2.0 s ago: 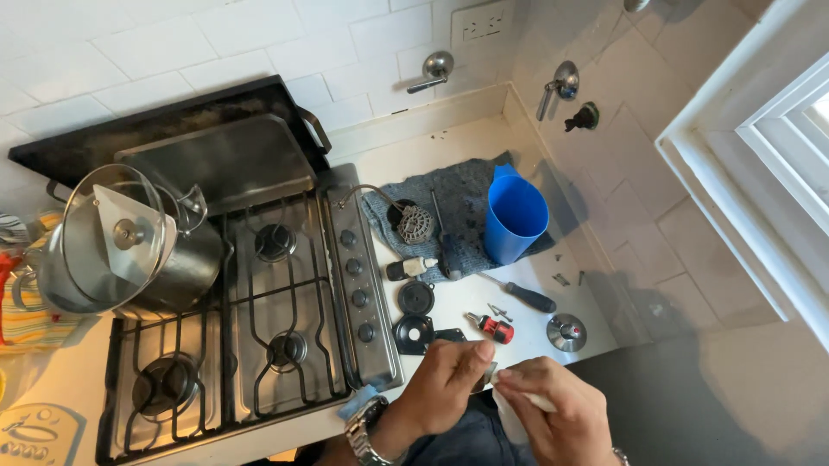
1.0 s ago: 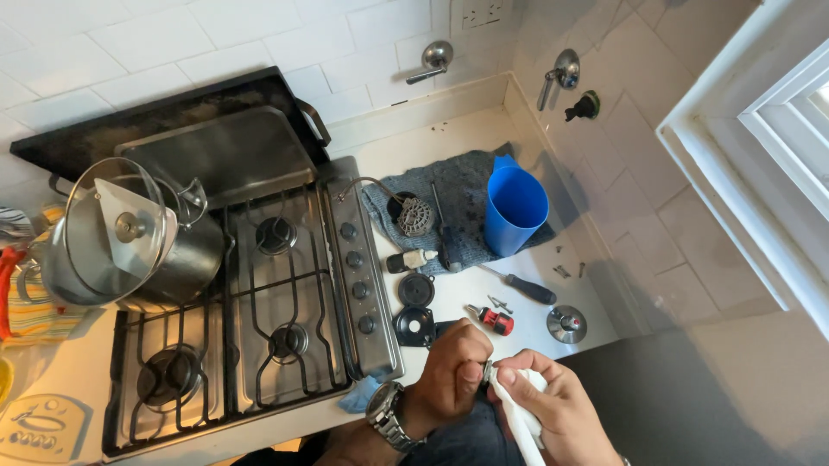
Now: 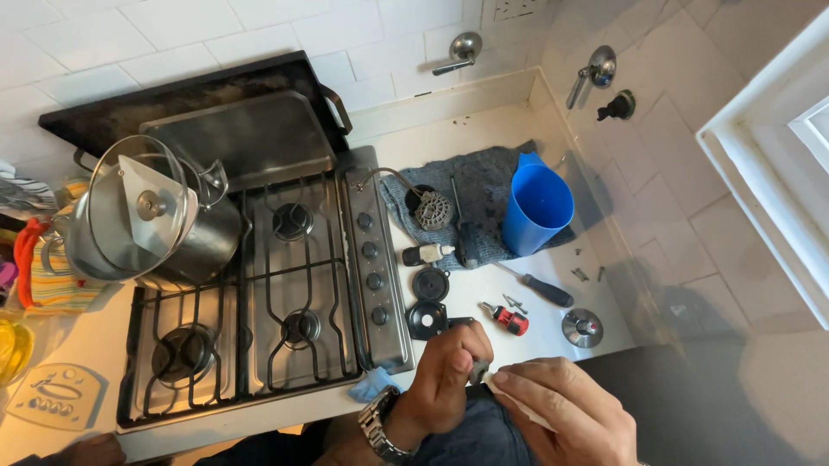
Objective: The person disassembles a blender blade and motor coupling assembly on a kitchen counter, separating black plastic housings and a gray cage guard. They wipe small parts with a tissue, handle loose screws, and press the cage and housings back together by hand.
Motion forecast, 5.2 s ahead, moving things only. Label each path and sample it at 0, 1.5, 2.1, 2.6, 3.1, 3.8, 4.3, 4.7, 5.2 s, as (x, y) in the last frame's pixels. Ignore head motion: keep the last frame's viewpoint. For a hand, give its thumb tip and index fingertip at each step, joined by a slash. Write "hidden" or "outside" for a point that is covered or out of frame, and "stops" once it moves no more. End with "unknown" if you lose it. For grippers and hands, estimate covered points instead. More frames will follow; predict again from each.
white paper tissue: (521, 404) (502, 368) (491, 385) (485, 380) (467, 391) (481, 391) (495, 395) (488, 400) (511, 430)
small metal bushing nut: (482, 377) hidden (469, 363) (452, 345) (456, 330) (448, 331) (468, 350) (475, 363) (483, 394)
small metal pin: hidden hidden hidden (510, 343) (464, 400) hidden hidden hidden hidden
left hand: (460, 351)/(477, 369) (492, 360)/(488, 363) (457, 349)/(469, 365) (440, 332)/(463, 342) (447, 326)/(449, 327) (436, 333)/(447, 330) (460, 358)/(461, 340) (474, 376)/(476, 351) (473, 414)/(474, 393)
right hand: (498, 393)/(501, 373) (507, 346)/(516, 330) (510, 359)/(506, 341) (525, 354)/(520, 342) (468, 404)/(467, 394) (494, 371)/(498, 360) (508, 373)/(513, 355) (499, 382)/(495, 370) (498, 402)/(496, 374)

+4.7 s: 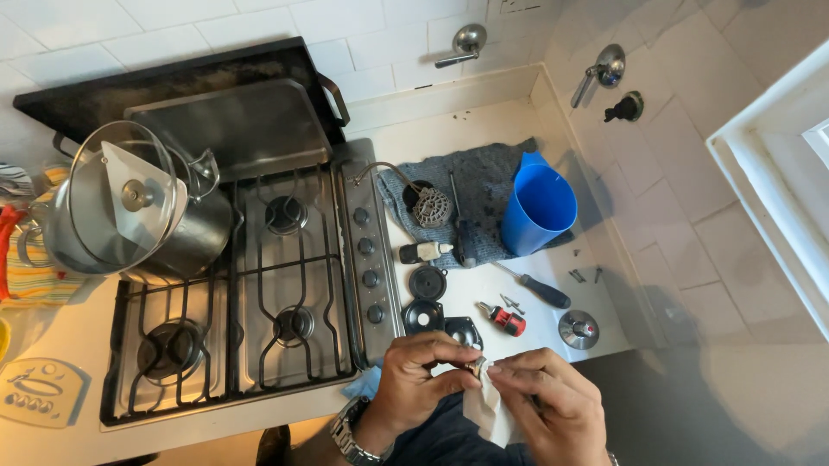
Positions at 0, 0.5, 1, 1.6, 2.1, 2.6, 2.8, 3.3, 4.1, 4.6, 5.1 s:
white paper tissue: (488, 404) (511, 434) (502, 423) (500, 429) (521, 446) (527, 453) (516, 437) (522, 437) (544, 382) (533, 371) (483, 411)
small metal bushing nut: (475, 366) (484, 399) (489, 387) (497, 388) (501, 408) (503, 420) (503, 397) (500, 393) (447, 333) (425, 309) hidden
left hand: (474, 380)/(476, 354) (474, 419)/(475, 397) (483, 408)/(485, 384) (491, 413)/(495, 386) (490, 426)/(489, 410) (494, 427)/(493, 411) (498, 422)/(496, 405) (491, 414)/(485, 401) (455, 416)/(449, 403) (423, 313)/(423, 308) (473, 372)/(456, 384)
right hand: (500, 385)/(495, 374) (497, 405)/(496, 377) (504, 405)/(500, 387) (504, 403)/(506, 393) (506, 423)/(500, 423) (516, 429)/(513, 415) (509, 417)/(508, 413) (512, 405)/(503, 412) (547, 361)/(536, 359) (542, 346)/(537, 342) (479, 375)/(477, 382)

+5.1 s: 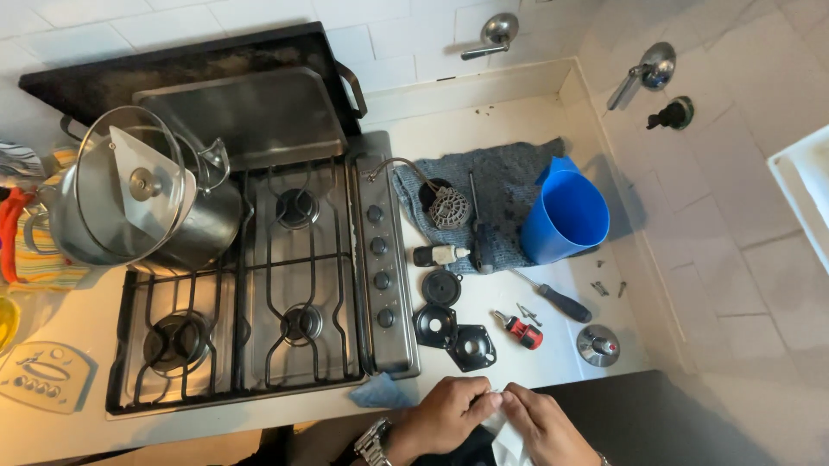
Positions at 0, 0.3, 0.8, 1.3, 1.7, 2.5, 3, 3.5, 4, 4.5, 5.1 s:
white paper tissue: (506, 438) (503, 420) (510, 413) (522, 436) (507, 406) (502, 367) (508, 307) (475, 273) stops
gray round cage housing with curved metal tube: (449, 208) (449, 208) (449, 208) (449, 208) (449, 208) (449, 208) (449, 208) (449, 208) (452, 203) (453, 201) (463, 228)
small metal bushing nut: hidden hidden hidden hidden hidden hidden hidden (426, 209) (430, 206) (430, 199) (450, 223)
small metal pin: hidden (498, 390) (533, 373) (560, 361) (553, 360) stops
left hand: (499, 397)/(479, 407) (488, 380)/(485, 404) (501, 393)/(501, 396) (501, 440)/(485, 435) (489, 386)/(491, 390) (492, 359)/(510, 355) (441, 299)/(442, 302) (436, 209)/(434, 197) (435, 210)/(432, 196) (435, 206)/(433, 189) (456, 235)/(454, 208)
right hand: (503, 399)/(500, 404) (497, 404)/(495, 413) (496, 403)/(486, 377) (550, 367)/(560, 350) (546, 360)/(567, 348) (513, 380)/(507, 340) (507, 310)/(505, 305) (457, 279)/(470, 249) (466, 228)/(454, 180) (451, 225)/(458, 176) (454, 255)/(472, 187)

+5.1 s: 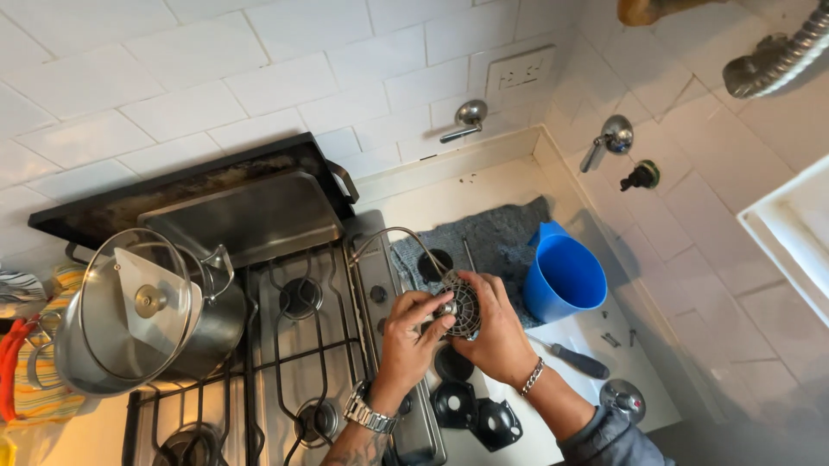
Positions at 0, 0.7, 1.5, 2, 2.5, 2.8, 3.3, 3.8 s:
gray round cage housing with curved metal tube: (460, 309) (479, 372) (488, 392) (490, 392) (490, 398) (491, 403) (490, 415) (494, 418)
small metal bushing nut: (447, 308) (472, 376) (482, 395) (482, 398) (483, 403) (448, 381) (440, 383) (449, 380)
left hand: (455, 319)/(449, 293) (480, 394)/(474, 359) (491, 416)/(481, 376) (493, 421)/(483, 381) (491, 422)/(485, 381) (451, 400)/(459, 370) (426, 388)/(448, 369) (441, 388)/(453, 364)
right hand: (455, 338)/(463, 271) (470, 410)/(479, 328) (477, 433)/(488, 345) (477, 436)/(490, 349) (477, 443)/(490, 353) (479, 449)/(494, 354) outside/(493, 361) outside/(494, 361)

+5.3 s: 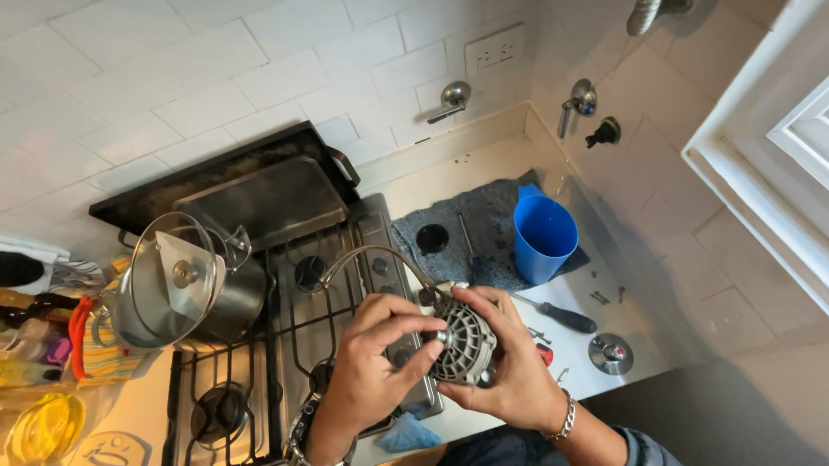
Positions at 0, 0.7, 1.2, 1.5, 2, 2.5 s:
gray round cage housing with curved metal tube: (461, 342) (466, 357) (470, 352) (460, 365) (462, 370) (460, 408)
small metal bushing nut: (442, 337) (450, 358) (466, 348) (455, 364) (466, 381) (466, 418)
left hand: (440, 345)/(439, 323) (450, 369)/(444, 348) (420, 358)/(416, 318) (439, 362)/(459, 331) (458, 381)/(452, 352) (454, 412)/(451, 390)
right hand: (443, 391)/(454, 292) (451, 396)/(467, 306) (454, 399)/(474, 302) (451, 413)/(459, 315) (474, 377)/(458, 331) (473, 414)/(453, 380)

